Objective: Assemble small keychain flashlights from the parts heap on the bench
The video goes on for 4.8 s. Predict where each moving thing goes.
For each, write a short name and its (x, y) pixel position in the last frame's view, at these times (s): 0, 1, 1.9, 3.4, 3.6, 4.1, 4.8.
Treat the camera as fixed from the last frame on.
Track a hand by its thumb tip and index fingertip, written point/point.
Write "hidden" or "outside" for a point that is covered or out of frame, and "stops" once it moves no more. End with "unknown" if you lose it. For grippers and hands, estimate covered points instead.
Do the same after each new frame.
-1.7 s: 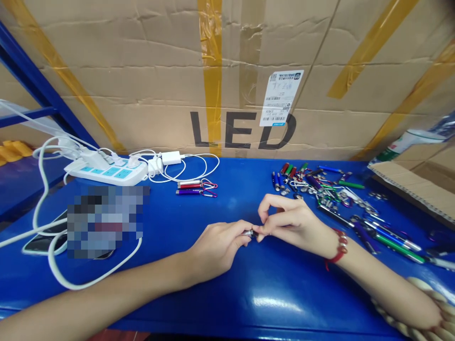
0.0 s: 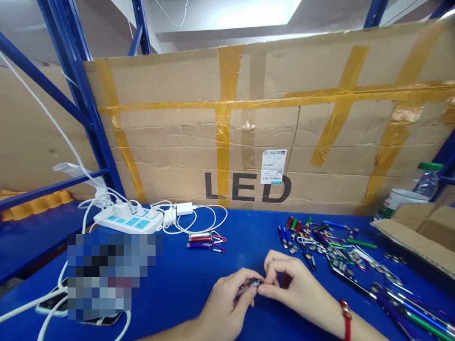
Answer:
silver flashlight barrel: (248, 284) (253, 286) (251, 280) (256, 284) (255, 283) (252, 287) (254, 297)
small silver button battery: (259, 283) (261, 287) (258, 281) (262, 285) (262, 282) (263, 284) (263, 296)
left hand: (255, 286)/(264, 285) (254, 288)/(263, 289) (250, 281)/(262, 284) (253, 282)/(264, 288) (255, 284)/(264, 290) (255, 287)/(259, 292) (256, 295)/(257, 307)
right hand: (255, 288)/(269, 292) (258, 297)/(264, 291) (266, 286)/(259, 282) (263, 291)/(264, 290) (264, 286)/(261, 280) (264, 289)/(265, 286) (259, 299)/(270, 303)

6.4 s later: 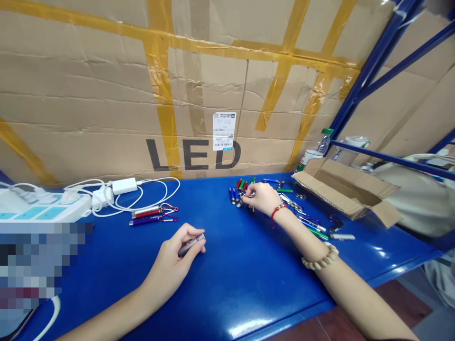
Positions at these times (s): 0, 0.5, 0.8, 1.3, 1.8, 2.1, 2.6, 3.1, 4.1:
silver flashlight barrel: (191, 244) (192, 245) (192, 245) (191, 245) (186, 239) (190, 237) (192, 238) (192, 241) (201, 250)
small silver button battery: hidden hidden hidden hidden (217, 203) (206, 226) (209, 218) (206, 225) (213, 246)
left hand: (204, 238)/(203, 239) (204, 239)/(203, 240) (204, 239)/(203, 240) (202, 238)/(202, 240) (198, 231)/(204, 231) (199, 233)/(205, 234) (201, 234)/(204, 231) (202, 235)/(203, 232) (205, 251)/(216, 247)
right hand: (244, 197)/(247, 199) (260, 190)/(262, 191) (247, 190)/(244, 189) (242, 197)/(238, 197) (217, 204)/(211, 200) (204, 233)/(204, 225) (210, 223)/(209, 216) (208, 227)/(206, 223) (210, 256)/(214, 235)

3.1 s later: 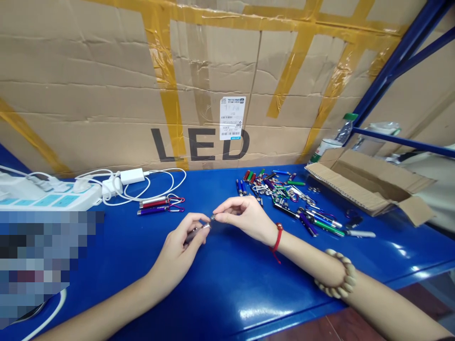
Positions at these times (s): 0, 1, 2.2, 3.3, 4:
silver flashlight barrel: (198, 232) (207, 241) (200, 239) (200, 236) (204, 244)
small silver button battery: (213, 217) (219, 238) hidden hidden hidden
left hand: (208, 227)/(209, 224) (211, 243)/(222, 239) (208, 238)/(207, 242) (212, 235)/(215, 231) (213, 245)/(217, 237)
right hand: (214, 219)/(212, 215) (216, 249)/(220, 227) (205, 240)/(225, 240) (277, 199)/(272, 196) (232, 203)/(233, 202)

